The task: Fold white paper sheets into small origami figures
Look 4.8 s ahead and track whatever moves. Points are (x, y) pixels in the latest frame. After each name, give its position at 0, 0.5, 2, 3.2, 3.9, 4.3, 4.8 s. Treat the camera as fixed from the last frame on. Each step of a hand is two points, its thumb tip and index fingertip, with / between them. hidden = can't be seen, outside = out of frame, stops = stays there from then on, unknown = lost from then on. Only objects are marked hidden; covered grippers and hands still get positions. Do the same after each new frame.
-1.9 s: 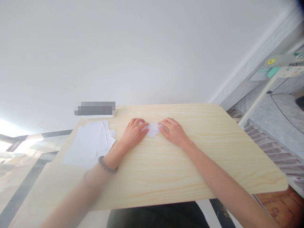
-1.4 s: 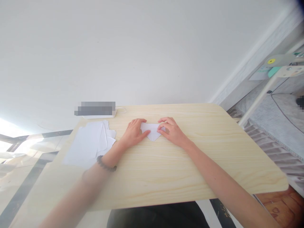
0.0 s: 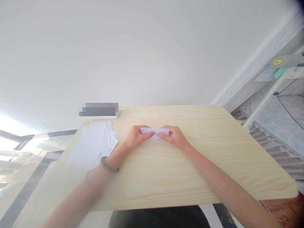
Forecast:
right hand: (159, 135)/(159, 136) (161, 132)/(161, 134) (165, 129)/(164, 131) (165, 135)/(158, 134) (165, 133)/(163, 138) (166, 128)/(166, 131) (167, 128)/(167, 132)

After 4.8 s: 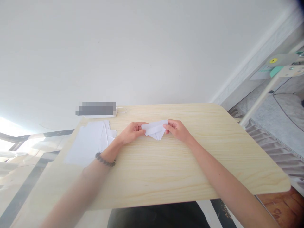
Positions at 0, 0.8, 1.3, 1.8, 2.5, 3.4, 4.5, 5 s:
left hand: (149, 132)/(152, 129) (151, 130)/(151, 125) (149, 127)/(151, 127) (150, 130)/(151, 127) (152, 131)/(150, 122) (152, 132)/(153, 125) (152, 130)/(151, 126) (147, 126)/(148, 123)
right hand: (165, 126)/(165, 130) (162, 129)/(162, 131) (163, 129)/(161, 131) (163, 130)/(161, 133) (157, 132)/(157, 133) (161, 130)/(161, 132) (163, 129)/(161, 132) (166, 125)/(162, 123)

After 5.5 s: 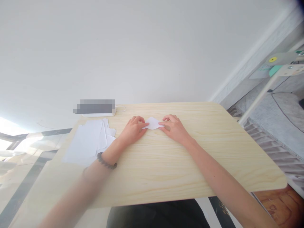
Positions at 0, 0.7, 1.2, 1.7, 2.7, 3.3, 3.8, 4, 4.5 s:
right hand: (161, 128)/(159, 125) (160, 130)/(157, 129) (161, 125)/(157, 123) (161, 126)/(156, 123) (159, 127)/(156, 125) (160, 128)/(156, 123) (156, 132)/(148, 131) (157, 132)/(150, 133) (163, 130)/(159, 133)

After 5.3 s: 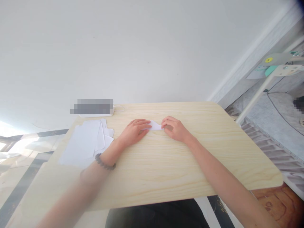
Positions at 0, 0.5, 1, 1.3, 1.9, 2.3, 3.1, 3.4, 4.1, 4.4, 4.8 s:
left hand: (147, 130)/(153, 128) (147, 128)/(148, 129) (148, 130)/(150, 130) (148, 131)/(150, 131) (145, 128)/(147, 129) (143, 127)/(145, 127) (149, 131)/(150, 131) (147, 130)/(149, 130) (148, 130)/(150, 130) (147, 130)/(150, 130) (144, 127)/(146, 128)
right hand: (167, 129)/(163, 130) (160, 129)/(158, 127) (157, 130)/(154, 130) (155, 131)/(152, 131) (164, 125)/(161, 126) (164, 125)/(162, 126) (157, 131)/(155, 132) (157, 130)/(159, 131) (156, 131)/(156, 127) (159, 128)/(158, 131) (164, 126)/(164, 128)

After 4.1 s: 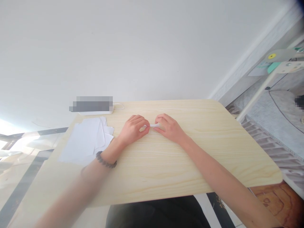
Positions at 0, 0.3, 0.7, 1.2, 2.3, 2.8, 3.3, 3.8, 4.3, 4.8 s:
left hand: (148, 127)/(150, 128) (147, 128)/(149, 128) (144, 125)/(146, 125) (145, 126)/(146, 127) (147, 124)/(148, 121) (145, 122)/(146, 123) (145, 123)/(147, 123) (148, 126)/(150, 123) (147, 125)/(149, 122) (148, 125)/(148, 120)
right hand: (155, 129)/(156, 125) (159, 126)/(158, 128) (164, 124)/(164, 125) (160, 125)/(158, 126) (162, 124)/(159, 115) (160, 125)/(159, 122) (157, 128)/(157, 126) (157, 127)/(155, 128) (161, 122)/(159, 121) (159, 123)/(155, 121)

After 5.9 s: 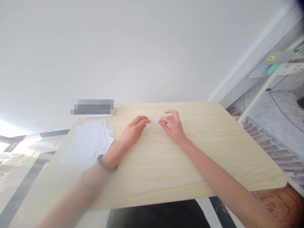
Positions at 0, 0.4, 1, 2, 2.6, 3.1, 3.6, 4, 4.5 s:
small folded white paper: (153, 121) (151, 122) (148, 127) (141, 140) (142, 141) (144, 143) stops
left hand: (145, 126)/(151, 122) (145, 126)/(148, 119) (150, 128)/(150, 125) (150, 128)/(151, 134) (150, 130)/(149, 134) (152, 133)/(152, 136) (152, 134)/(152, 137) stops
right hand: (162, 123)/(159, 122) (162, 123)/(159, 123) (160, 127)/(157, 126) (156, 133)/(153, 132) (156, 134)/(154, 130) (156, 135)/(157, 139) (157, 136)/(158, 142) stops

